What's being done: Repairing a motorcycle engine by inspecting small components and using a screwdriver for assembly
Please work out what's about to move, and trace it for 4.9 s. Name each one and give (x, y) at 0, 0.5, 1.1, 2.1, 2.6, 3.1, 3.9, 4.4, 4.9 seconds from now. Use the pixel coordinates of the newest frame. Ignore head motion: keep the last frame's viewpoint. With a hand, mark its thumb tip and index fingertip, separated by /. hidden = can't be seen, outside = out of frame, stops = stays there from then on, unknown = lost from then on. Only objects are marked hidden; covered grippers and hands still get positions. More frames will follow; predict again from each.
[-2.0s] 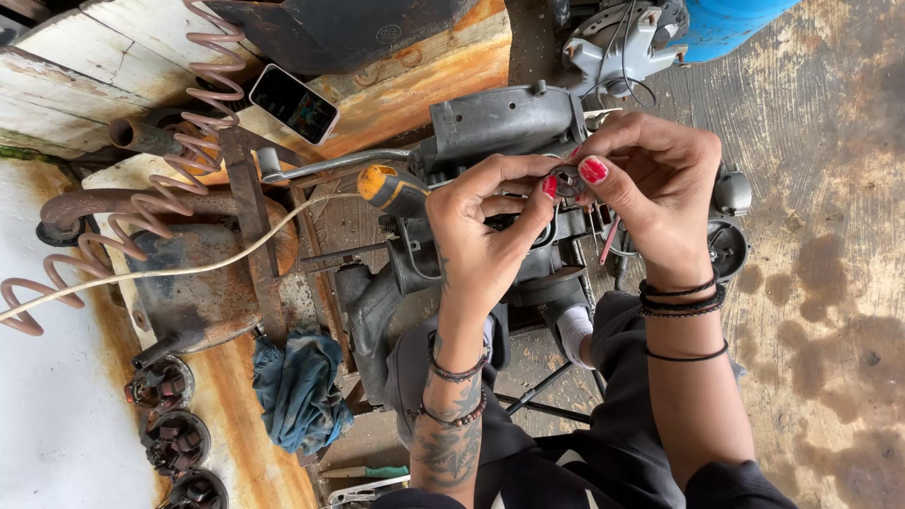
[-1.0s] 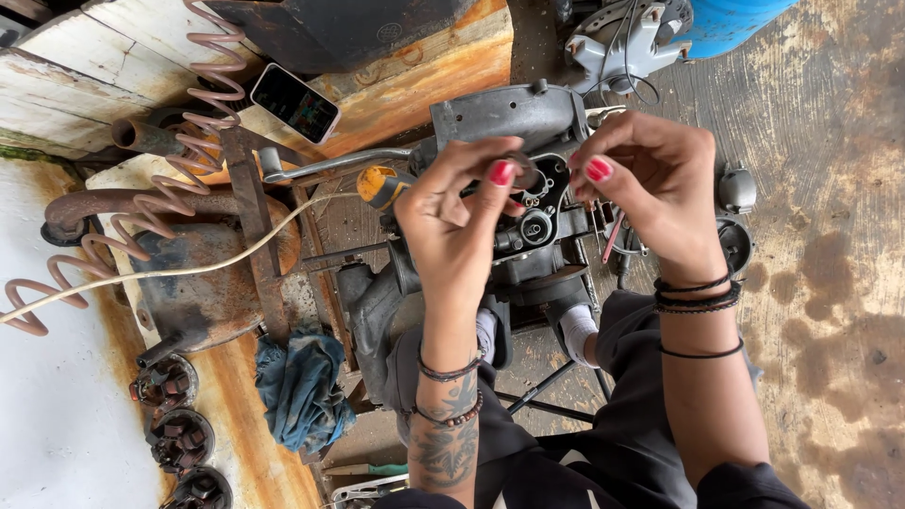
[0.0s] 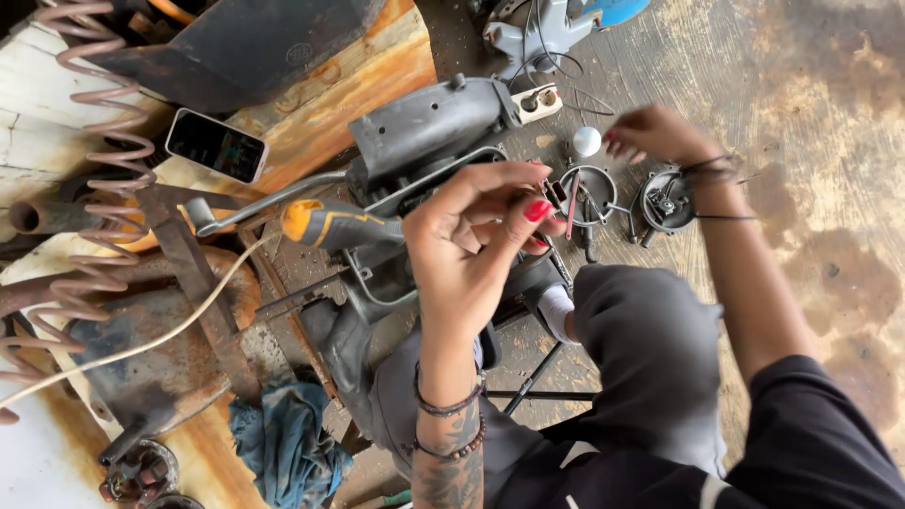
small round metal engine part: (544, 195) (563, 185) (574, 206) (550, 266) (540, 261) (538, 263) (543, 267) (551, 273) (549, 265)
red-handled cleaning brush: (571, 205) (571, 205) (602, 209) (641, 217) (645, 219) (644, 221) (649, 208) (661, 211) (657, 210)
left hand: (543, 202)/(541, 179) (573, 188)/(571, 166) (585, 212)/(576, 192) (547, 280)/(532, 266) (534, 271)/(523, 258) (530, 264)/(529, 259) (539, 267)/(534, 259) (546, 270)/(541, 270) (543, 271)/(540, 242)
right hand: (609, 131)/(604, 145) (558, 230)/(553, 226) (596, 241)/(608, 213) (567, 258)/(573, 260) (548, 252)/(551, 258) (547, 254)/(552, 263) (551, 248)/(559, 261) (559, 253)/(567, 263) (558, 241)/(568, 256)

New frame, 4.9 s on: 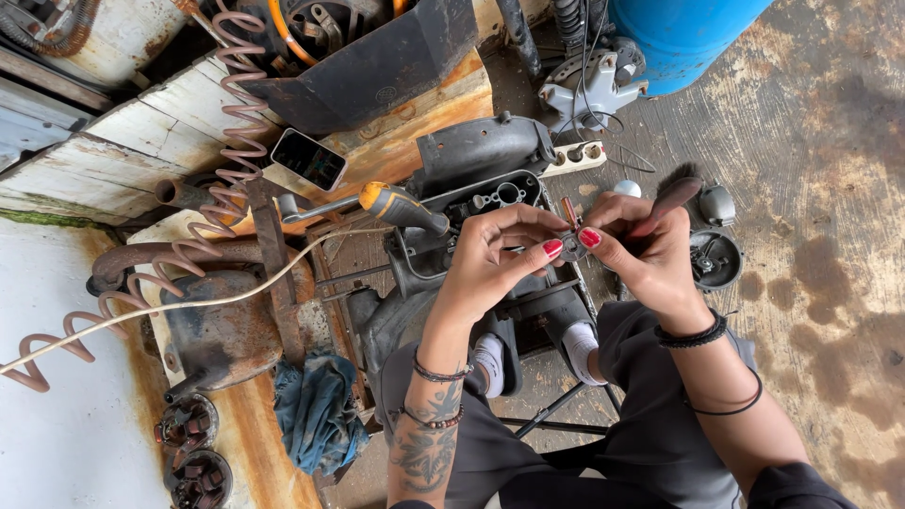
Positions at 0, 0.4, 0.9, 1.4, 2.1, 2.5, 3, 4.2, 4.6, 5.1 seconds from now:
small round metal engine part: (570, 247) (566, 248) (564, 247) (563, 250) (581, 258) (544, 235) (533, 237) (555, 230) (592, 354) (776, 460)
red-handled cleaning brush: (662, 211) (655, 215) (652, 215) (648, 218) (663, 208) (578, 248) (575, 242) (602, 207) (645, 334) (858, 467)
left hand: (563, 248)/(565, 229) (557, 254)/(558, 233) (555, 251)/(559, 237) (556, 252)/(559, 241) (583, 283)/(581, 235) (552, 253)/(545, 209) (543, 253)/(535, 210) (564, 251)/(556, 205) (586, 397)/(583, 363) unknown
right hand: (579, 228)/(587, 245) (573, 232)/(580, 245) (569, 233)/(579, 246) (566, 235)/(577, 251) (584, 244)/(592, 249) (593, 252)/(588, 266) (591, 240)/(587, 258) (592, 235)/(592, 202) (604, 339)/(607, 339) (804, 467)/(771, 447)

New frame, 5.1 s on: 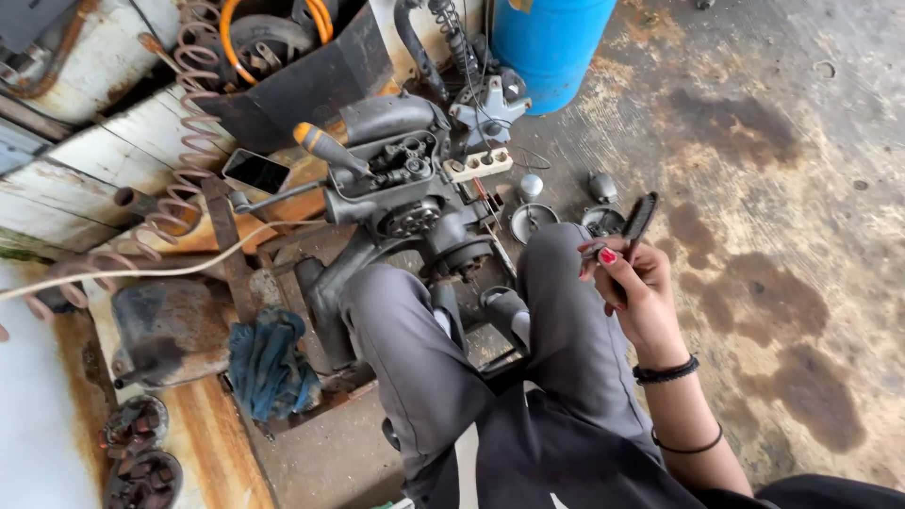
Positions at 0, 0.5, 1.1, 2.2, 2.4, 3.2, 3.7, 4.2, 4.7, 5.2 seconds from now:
small round metal engine part: (591, 256) (510, 232) (408, 114) (398, 133) (406, 133) (426, 134) (428, 138) (424, 138) (432, 130) (442, 150)
red-handled cleaning brush: (632, 240) (571, 211) (469, 92) (443, 116) (452, 117) (453, 121) (463, 117) (456, 122) (464, 110) (471, 115)
right hand: (604, 251)/(588, 250) (521, 230)/(514, 214) (420, 117)/(421, 105) (400, 134)/(401, 123) (410, 136)/(411, 126) (435, 145)/(435, 134) (434, 144)/(433, 132) (433, 139)/(431, 134) (437, 124)/(437, 123) (441, 141)/(449, 145)

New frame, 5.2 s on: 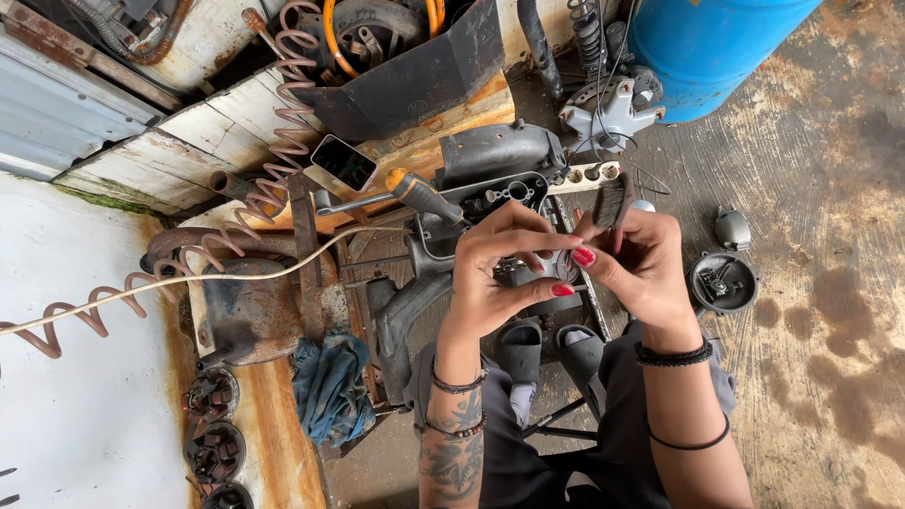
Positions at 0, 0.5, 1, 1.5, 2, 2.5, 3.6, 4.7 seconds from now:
small round metal engine part: (568, 267) (533, 259) (533, 264) (544, 280) (546, 281) (550, 278) (552, 279) (553, 266)
red-handled cleaning brush: (618, 222) (570, 260) (574, 268) (580, 271) (580, 275) (580, 275) (583, 276) (593, 264)
left hand: (577, 289)/(569, 237) (547, 283)/(534, 233) (546, 285)/(533, 237) (557, 306)/(550, 257) (555, 306)/(548, 257) (560, 297)/(550, 253) (559, 304)/(548, 261) (557, 288)/(547, 248)
right hand: (568, 249)/(576, 250) (581, 243)/(577, 278) (578, 256)/(587, 283) (580, 267)/(583, 281) (584, 267)/(595, 286) (580, 272)/(590, 286) (582, 277)/(591, 275) (569, 274)/(588, 272)

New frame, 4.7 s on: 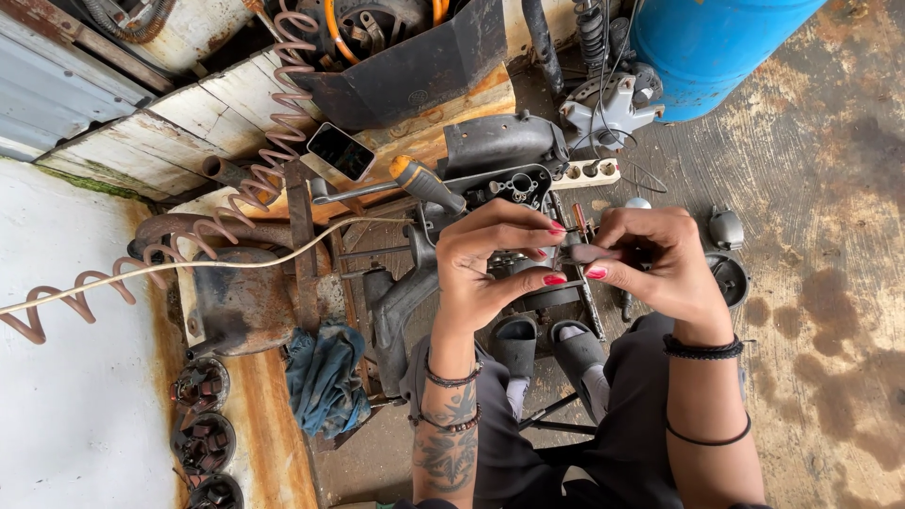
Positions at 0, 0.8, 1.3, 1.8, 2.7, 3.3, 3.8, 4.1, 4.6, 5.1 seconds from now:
red-handled cleaning brush: (602, 254) (606, 251) (610, 242) (607, 227) (594, 241) (607, 228) (597, 240) (598, 239) stops
right hand: (579, 263)/(597, 262) (584, 262)/(599, 262) (583, 254)/(596, 236) (591, 237)/(590, 223) (576, 255)/(590, 227) (588, 246)/(601, 220) (582, 255)/(591, 234) (581, 255)/(591, 235) (582, 252)/(594, 229) (581, 250)/(600, 226)

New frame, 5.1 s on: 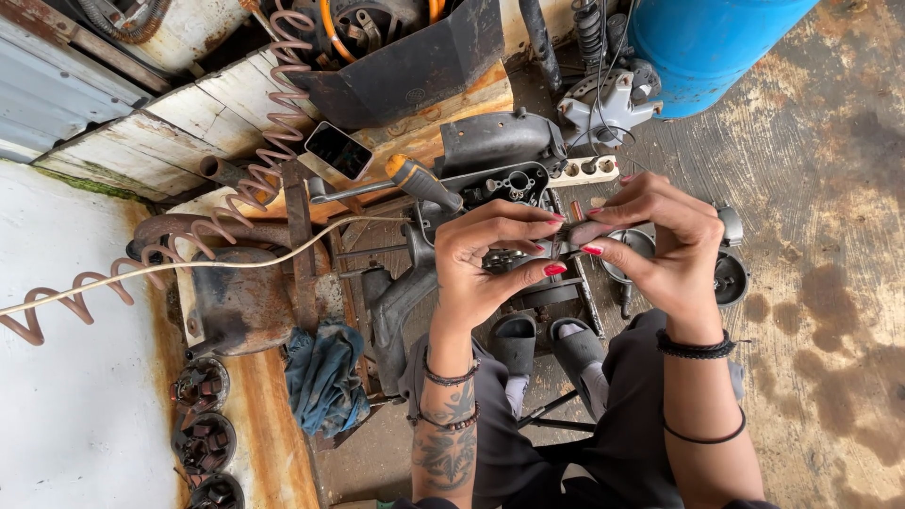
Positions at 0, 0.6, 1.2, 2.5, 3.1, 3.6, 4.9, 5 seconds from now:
small round metal engine part: (559, 245) (557, 246) (576, 240) (578, 239) (568, 232) (557, 225) (551, 229) (548, 230)
red-handled cleaning brush: (597, 229) (658, 232) (659, 232) (645, 227) (625, 223) (616, 219) (621, 229) (618, 229)
left hand: (568, 265)/(556, 225) (566, 268)/(556, 227) (577, 256)/(568, 221) (571, 247)/(567, 223) (556, 239)/(553, 218) (546, 238)/(540, 218) (538, 227)/(539, 223) (535, 228)/(537, 223)
right hand: (577, 246)/(596, 222) (638, 243)/(594, 211) (584, 242)/(588, 240) (595, 228)/(592, 228) (587, 224)/(578, 226) (577, 212)/(572, 217) (567, 211)/(576, 229) (565, 210)/(573, 228)

